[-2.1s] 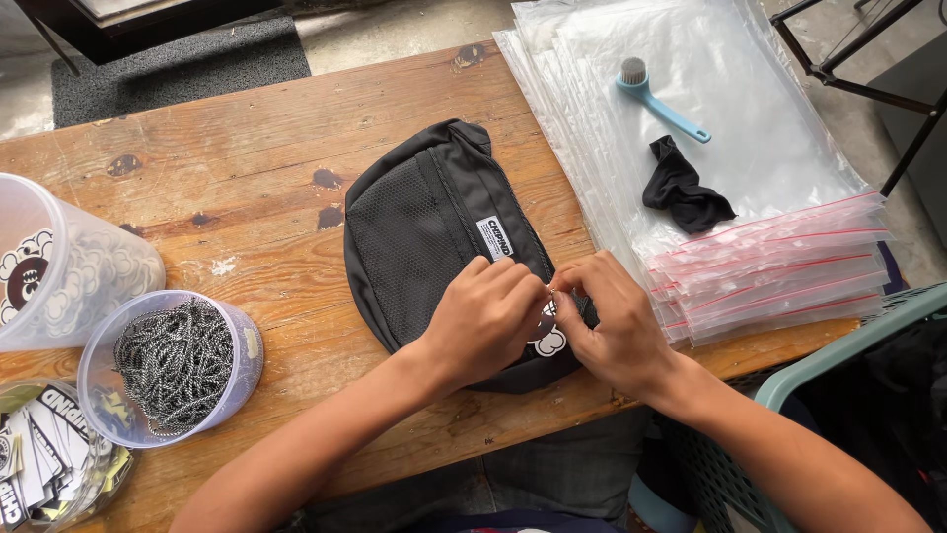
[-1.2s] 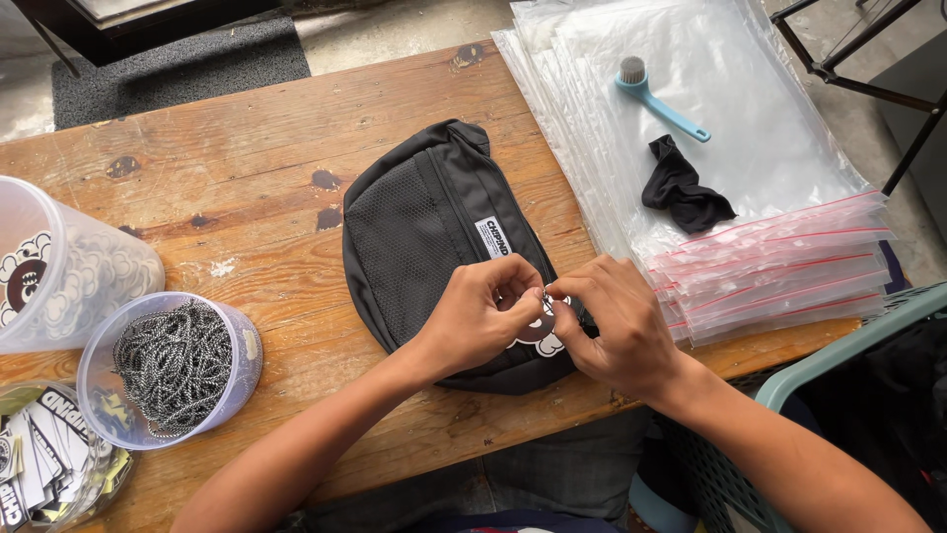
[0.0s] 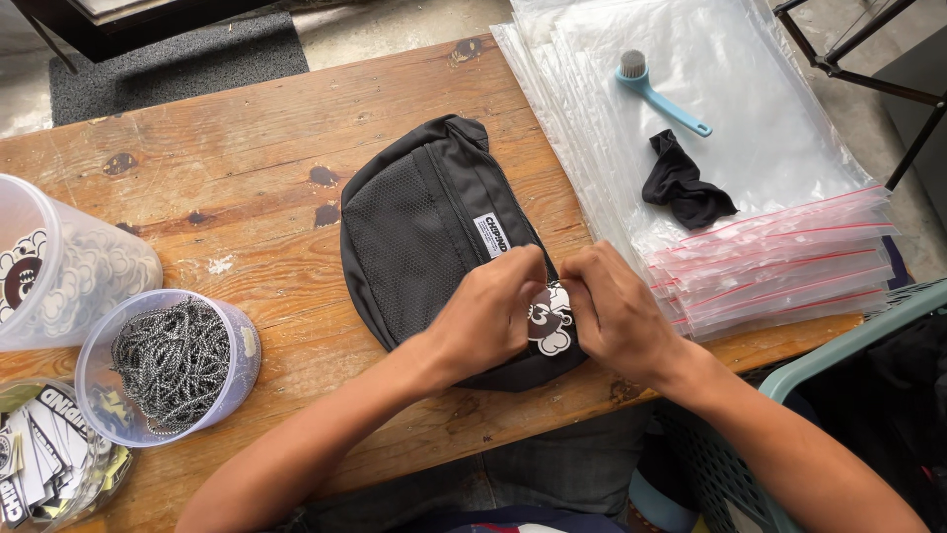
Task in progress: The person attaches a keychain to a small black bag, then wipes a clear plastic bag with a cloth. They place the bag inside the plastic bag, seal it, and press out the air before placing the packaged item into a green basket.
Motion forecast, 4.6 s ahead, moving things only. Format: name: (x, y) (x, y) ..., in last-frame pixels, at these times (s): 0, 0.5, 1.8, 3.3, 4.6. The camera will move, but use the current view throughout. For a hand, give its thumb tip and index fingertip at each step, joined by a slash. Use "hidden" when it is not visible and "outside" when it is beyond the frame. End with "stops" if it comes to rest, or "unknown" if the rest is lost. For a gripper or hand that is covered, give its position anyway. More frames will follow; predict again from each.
small black zip bag: (444, 246) (442, 244) (440, 255) (438, 247) outside
skull-and-crossbones keychain tag: (543, 317) (544, 319) (462, 280) (381, 223) (828, 484)
left hand: (541, 281)/(545, 285) (556, 296)/(551, 273) (510, 329)/(508, 308) (299, 252)/(238, 225) (738, 440)/(773, 412)
right hand: (565, 276)/(561, 282) (565, 276)/(564, 282) (498, 301)/(495, 267) (538, 215)/(567, 244) outside

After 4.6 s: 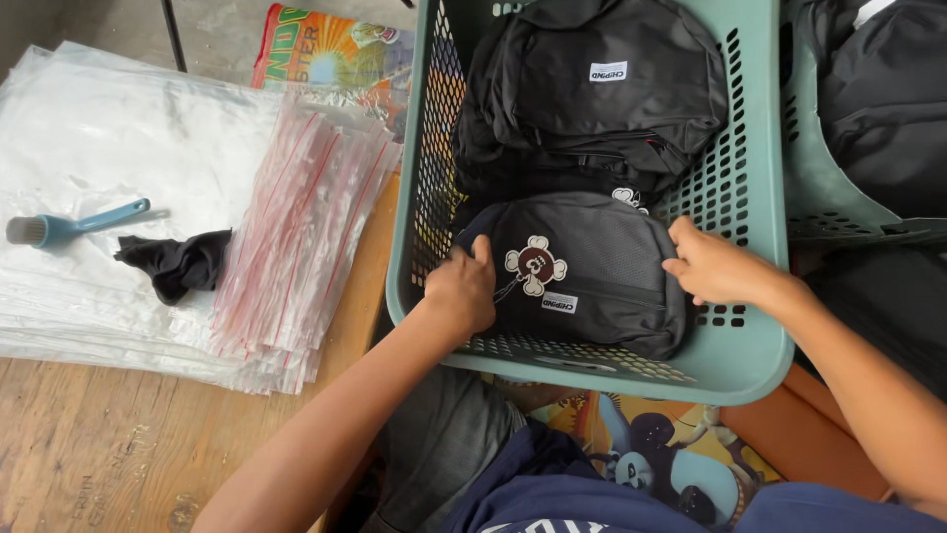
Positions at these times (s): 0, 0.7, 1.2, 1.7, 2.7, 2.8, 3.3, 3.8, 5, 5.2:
small black zip bag: (577, 274) (534, 280) (534, 280) (534, 280) hidden hidden hidden hidden hidden hidden
skull-and-crossbones keychain tag: (534, 265) (515, 289) (515, 289) (515, 289) hidden hidden hidden hidden hidden hidden
black wiping cloth: (178, 262) (178, 262) (192, 265) (133, 208) (89, 439) (112, 483) outside outside outside outside
clear plastic zip bag: hidden hidden (156, 269) (150, 270) outside outside outside outside outside outside
light blue brush: (81, 225) (81, 225) (81, 225) (91, 229) (120, 253) stops
left hand: (481, 303)/(477, 258) (204, 375)/(195, 354) (203, 331)/(203, 309) (188, 324)/(192, 330) outside outside outside outside outside outside
right hand: (664, 261)/(673, 252) (272, 250)/(271, 223) (172, 255)/(169, 236) (124, 225)/(136, 200) (87, 495)/(64, 437) outside/(85, 484) outside outside outside outside

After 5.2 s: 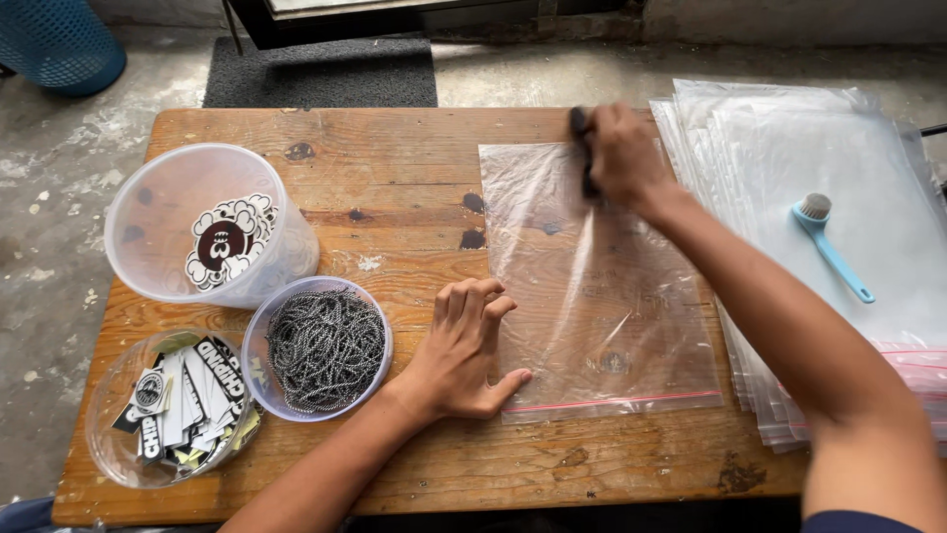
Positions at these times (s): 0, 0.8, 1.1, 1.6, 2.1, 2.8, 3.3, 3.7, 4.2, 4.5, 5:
black wiping cloth: (584, 148) (478, 219) (485, 180) (559, 276) (538, 296) (543, 346) (531, 379) (635, 354) (586, 307) (474, 508) (578, 503)
clear plastic zip bag: (592, 278) (587, 287) (593, 300) (591, 304) (592, 307) (579, 311) (582, 306) (578, 306) (583, 307) stops
left hand: (524, 377)/(512, 312) (519, 390)/(523, 318) (516, 409)/(523, 359) (528, 373)/(524, 312) (520, 380)/(520, 313) (513, 379)/(515, 315) (516, 376)/(529, 324) (521, 374)/(533, 322) (504, 337)/(517, 282) (492, 326)/(507, 276) (516, 392)/(541, 346)
right hand: (589, 140)/(594, 133) (486, 242)/(493, 235) (497, 195)/(499, 193) (570, 289)/(574, 288) (550, 315)/(557, 303) (562, 367)/(557, 359) (539, 402)/(539, 394) (649, 376)/(644, 369) (601, 309)/(593, 296) (491, 511)/(476, 507) (587, 488)/(571, 492)

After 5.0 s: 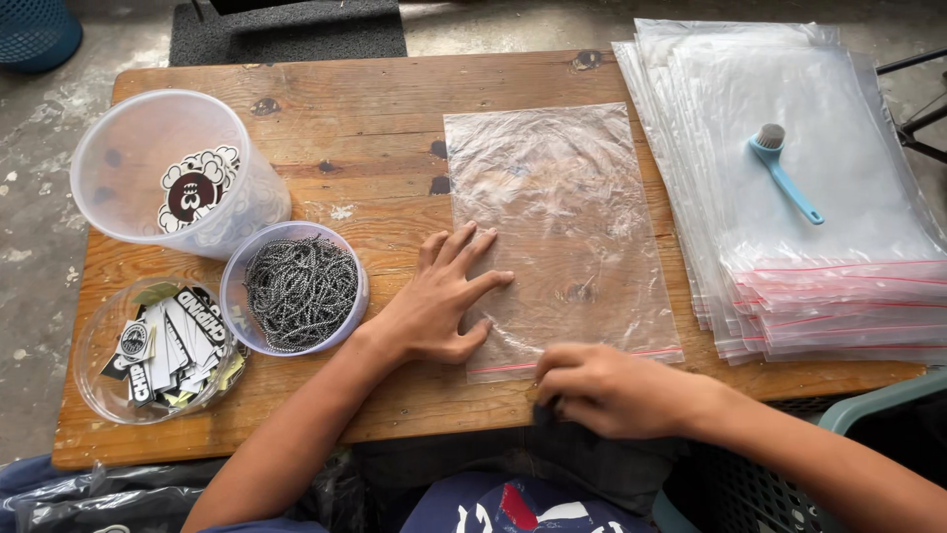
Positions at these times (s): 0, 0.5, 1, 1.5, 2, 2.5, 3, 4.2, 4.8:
black wiping cloth: (547, 415) (701, 273) (699, 276) (666, 301) (522, 236) (494, 380) (462, 136) (605, 222) (659, 298)
clear plastic zip bag: (555, 240) (616, 303) (557, 188) (549, 259) (563, 238) (560, 227) (553, 233) (555, 235) (563, 239)
left hand: (490, 325)/(512, 280) (492, 215)/(496, 230) (393, 102)/(442, 131) (481, 266)/(467, 206) (472, 239)/(481, 192) (473, 258)/(485, 200) (483, 305)/(470, 209) (521, 319)/(513, 245) (522, 317)/(534, 265)
right hand: (556, 401)/(542, 405) (735, 228)/(672, 245) (664, 224)/(668, 249) (634, 270)/(658, 281) (527, 253)/(520, 214) (521, 390)/(494, 381) (470, 131)/(459, 121) (615, 237)/(615, 224) (688, 312)/(684, 298)

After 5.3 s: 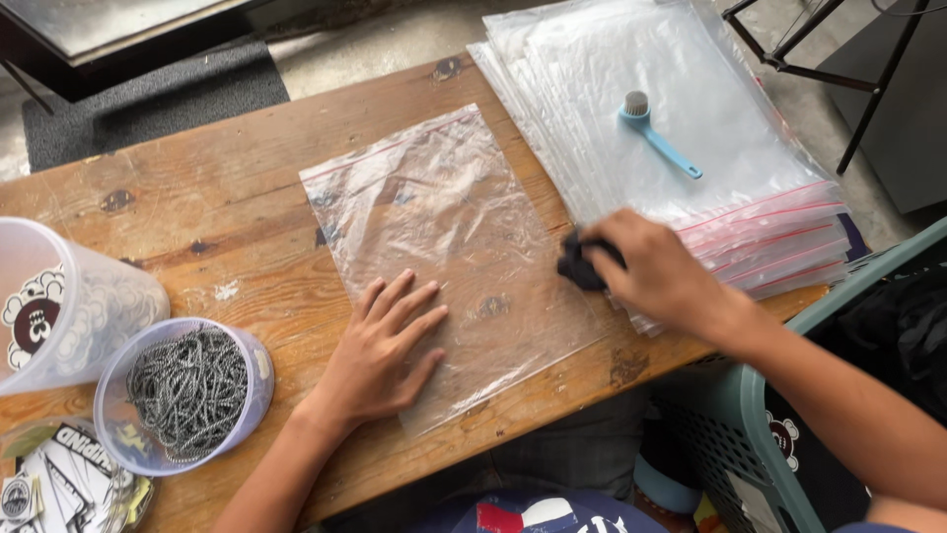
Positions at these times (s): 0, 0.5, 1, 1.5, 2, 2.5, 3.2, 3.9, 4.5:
small black zip bag: hidden hidden hidden hidden hidden hidden (847, 487) (789, 475) (927, 442)
skull-and-crossbones keychain tag: hidden hidden hidden hidden hidden hidden (817, 448) (758, 438) (879, 366)
black wiping cloth: (583, 261) (576, 86) stops
clear plastic zip bag: (444, 264) (451, 248) (415, 208) (403, 237) (389, 238) (427, 225) (358, 150) stops
left hand: (442, 353)/(450, 313) (441, 333)/(439, 337) (246, 216)/(284, 214) (454, 339)/(441, 318) (450, 342)/(443, 337) (387, 359)/(371, 302) (762, 421)/(742, 389) (734, 416)/(731, 392) (872, 314)/(847, 270)
right hand: (591, 255)/(584, 240) (577, 85)/(577, 62) (537, 310)/(522, 315) (518, 247)/(519, 262) (479, 346)/(482, 302) (574, 275)/(560, 253) (843, 423)/(849, 405) (844, 504)/(881, 504) outside

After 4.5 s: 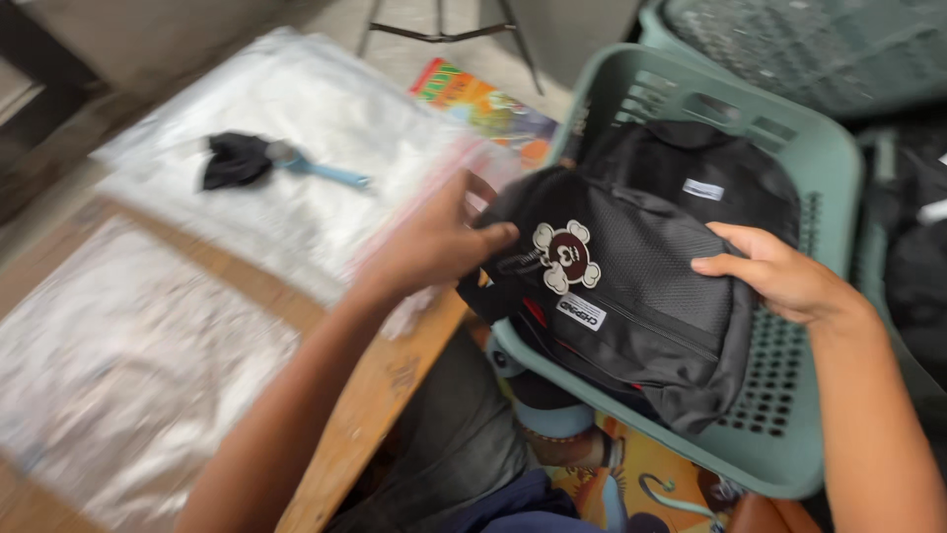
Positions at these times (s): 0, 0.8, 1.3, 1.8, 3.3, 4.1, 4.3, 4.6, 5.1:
small black zip bag: (618, 293) (208, 424) (225, 404) (219, 407) (241, 416) (184, 453) (160, 467) (184, 456) (262, 392)
skull-and-crossbones keychain tag: (567, 256) (153, 399) (160, 383) (168, 392) (180, 410) (146, 427) (129, 434) hidden hidden
clear plastic zip bag: (126, 370) (126, 370) (126, 370) (126, 370) (126, 370) (126, 370) (126, 370) (126, 370) (210, 332)
left hand: (511, 232)/(491, 205) (107, 435)/(40, 403) (88, 417)/(70, 414) (136, 404)/(119, 396) (144, 420)/(106, 392) (134, 421)/(123, 401) (91, 405)/(131, 377) (51, 425)/(129, 351) (224, 468)/(211, 410)
right hand: (701, 266)/(710, 227) (316, 383)/(320, 376) (275, 329)/(267, 320) (263, 361)/(255, 330) (139, 344)/(185, 314) (114, 511)/(76, 392) outside/(94, 395) (141, 483)/(132, 368) (237, 362)/(205, 310)

